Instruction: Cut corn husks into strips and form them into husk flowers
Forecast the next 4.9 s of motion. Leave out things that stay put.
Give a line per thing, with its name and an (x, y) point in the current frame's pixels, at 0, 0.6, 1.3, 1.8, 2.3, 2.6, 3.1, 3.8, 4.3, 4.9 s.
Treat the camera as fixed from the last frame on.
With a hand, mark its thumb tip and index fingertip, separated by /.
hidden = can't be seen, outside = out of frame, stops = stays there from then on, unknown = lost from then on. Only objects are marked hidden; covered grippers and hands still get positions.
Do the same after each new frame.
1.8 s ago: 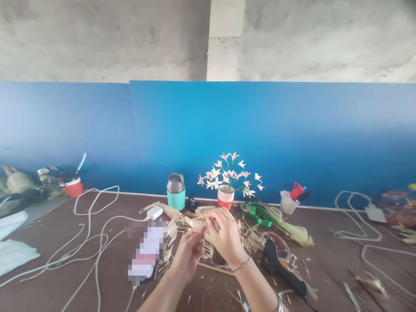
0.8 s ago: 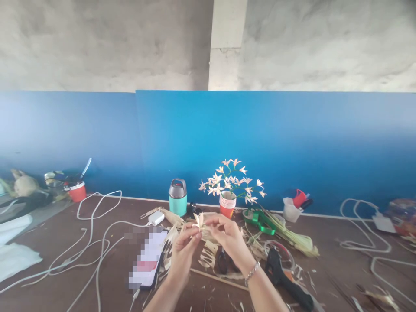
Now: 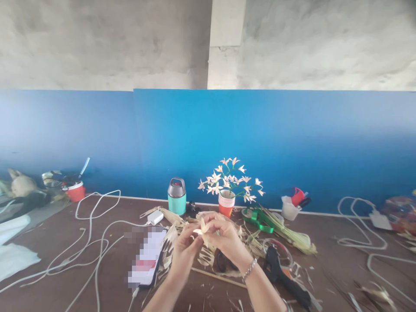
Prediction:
small corn husk flower: (201, 228) (200, 230) (199, 229) (200, 230) (200, 231) (200, 231) (201, 231) (206, 237) (207, 235) (199, 231)
left hand: (203, 235)/(204, 229) (204, 236)/(204, 233) (202, 235)/(203, 235) (202, 235)/(202, 234) (201, 235)/(201, 236) (200, 234)/(200, 236) (200, 236)/(201, 238) (208, 243)/(207, 244) (207, 239)/(205, 243) (199, 235)/(199, 237)
right hand: (202, 233)/(202, 235) (201, 234)/(200, 236) (202, 235)/(200, 234) (198, 236)/(202, 235) (200, 236)/(202, 234) (206, 226)/(206, 233) (208, 229)/(211, 235) (210, 232)/(208, 236) (212, 223)/(210, 227) (202, 243)/(201, 249)

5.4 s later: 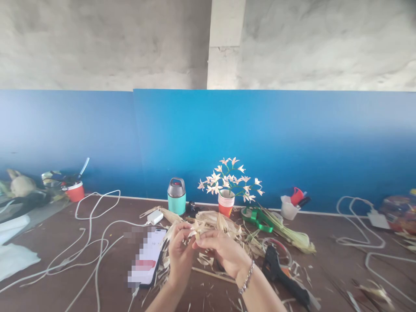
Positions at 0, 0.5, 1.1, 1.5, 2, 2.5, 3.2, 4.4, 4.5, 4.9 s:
small corn husk flower: (196, 231) (198, 227) (201, 224) (199, 224) (203, 226) (206, 227) (205, 226) (191, 220) stops
black hot glue gun: (281, 276) (281, 276) (280, 269) (271, 239) (221, 253) (221, 254) (221, 253) (276, 271) (281, 272) (281, 272)
left hand: (196, 236)/(197, 238) (200, 231)/(198, 234) (203, 234)/(201, 232) (203, 232)/(202, 234) (206, 234)/(204, 236) (206, 235)/(205, 239) (208, 235)/(205, 239) (196, 228)/(195, 232) stops
right hand: (196, 243)/(195, 246) (246, 242)/(247, 249) (287, 274)/(281, 259) (264, 243)/(263, 238) (219, 256)/(218, 259) (221, 258)/(218, 261) (221, 256)/(219, 258) (260, 262)/(251, 259) (228, 258)/(220, 261) (207, 261)/(199, 261)

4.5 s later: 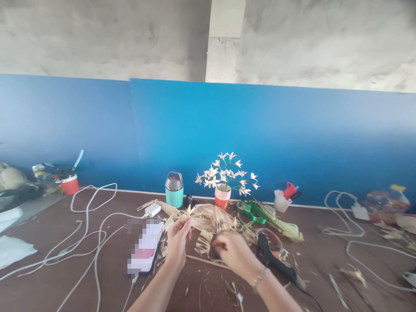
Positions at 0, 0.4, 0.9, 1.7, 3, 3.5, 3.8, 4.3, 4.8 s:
small corn husk flower: (189, 211) (188, 210) (190, 219) (193, 220) stops
fringed corn husk petal strip: (203, 243) (197, 246) (201, 211) (200, 215) (201, 215) (201, 216) (201, 216) (204, 220) (201, 221)
left hand: (193, 220)/(192, 224) (192, 219)/(191, 223) (198, 221)/(195, 228) (204, 225)/(200, 232) (205, 226)/(201, 233) (205, 227)/(201, 233) (205, 227)/(201, 234) (197, 224)/(197, 226) (191, 224)/(193, 222)
right hand: (224, 248)/(217, 250) (204, 250)/(196, 250) (208, 219)/(206, 221) (207, 220)/(203, 222) (208, 220)/(203, 222) (208, 219)/(203, 222) (208, 220)/(203, 221) (211, 224)/(207, 211) (202, 223)/(204, 233)

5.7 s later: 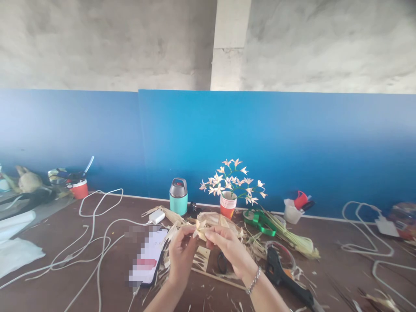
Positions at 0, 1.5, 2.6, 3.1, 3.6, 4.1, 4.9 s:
left hand: (195, 234)/(196, 232) (199, 236)/(200, 235) (199, 237)/(202, 238) (202, 238)/(203, 240) (201, 238)/(202, 239) (203, 238)/(203, 240) (205, 234)/(201, 237)
right hand: (204, 231)/(206, 243) (205, 229)/(210, 241) (207, 226)/(205, 236) (207, 229)/(206, 230) (208, 229)/(205, 226) (207, 230)/(204, 227) (207, 229)/(206, 233)

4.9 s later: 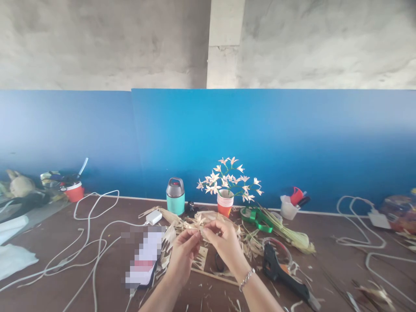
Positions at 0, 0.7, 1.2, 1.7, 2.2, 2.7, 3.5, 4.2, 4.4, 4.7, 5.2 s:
small corn husk flower: (198, 224) (197, 225) (196, 225) (196, 225) (196, 226) (195, 226) (195, 226) (198, 236) (198, 234) (196, 233) (207, 237)
left hand: (201, 233)/(198, 236) (204, 235)/(201, 238) (204, 234)/(201, 238) (202, 233)/(199, 236) (205, 234)/(202, 238) (205, 236)/(202, 237) (201, 234)/(202, 237) (192, 245)/(198, 241) (192, 244)/(196, 241) (192, 242)/(195, 240) (201, 244)/(205, 246)
right hand: (204, 228)/(202, 232) (204, 231)/(203, 235) (205, 231)/(203, 235) (210, 230)/(207, 227) (209, 230)/(206, 233) (209, 229)/(207, 233) (209, 231)/(206, 234) (204, 244)/(208, 257) (200, 248)/(204, 257) (207, 235)/(204, 249) (211, 229)/(215, 239)

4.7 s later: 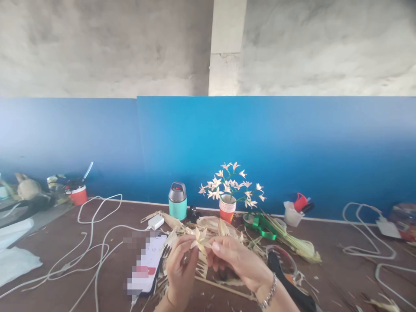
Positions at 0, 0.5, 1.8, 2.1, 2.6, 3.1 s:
small corn husk flower: (199, 240) (209, 243) (198, 232) stops
left hand: (194, 248)/(197, 247) (204, 251)/(207, 253) (204, 239)/(202, 245) (205, 240)/(203, 244) stops
right hand: (209, 242)/(206, 256) (214, 236)/(218, 246) (212, 236)/(211, 238) (205, 239)/(208, 240) stops

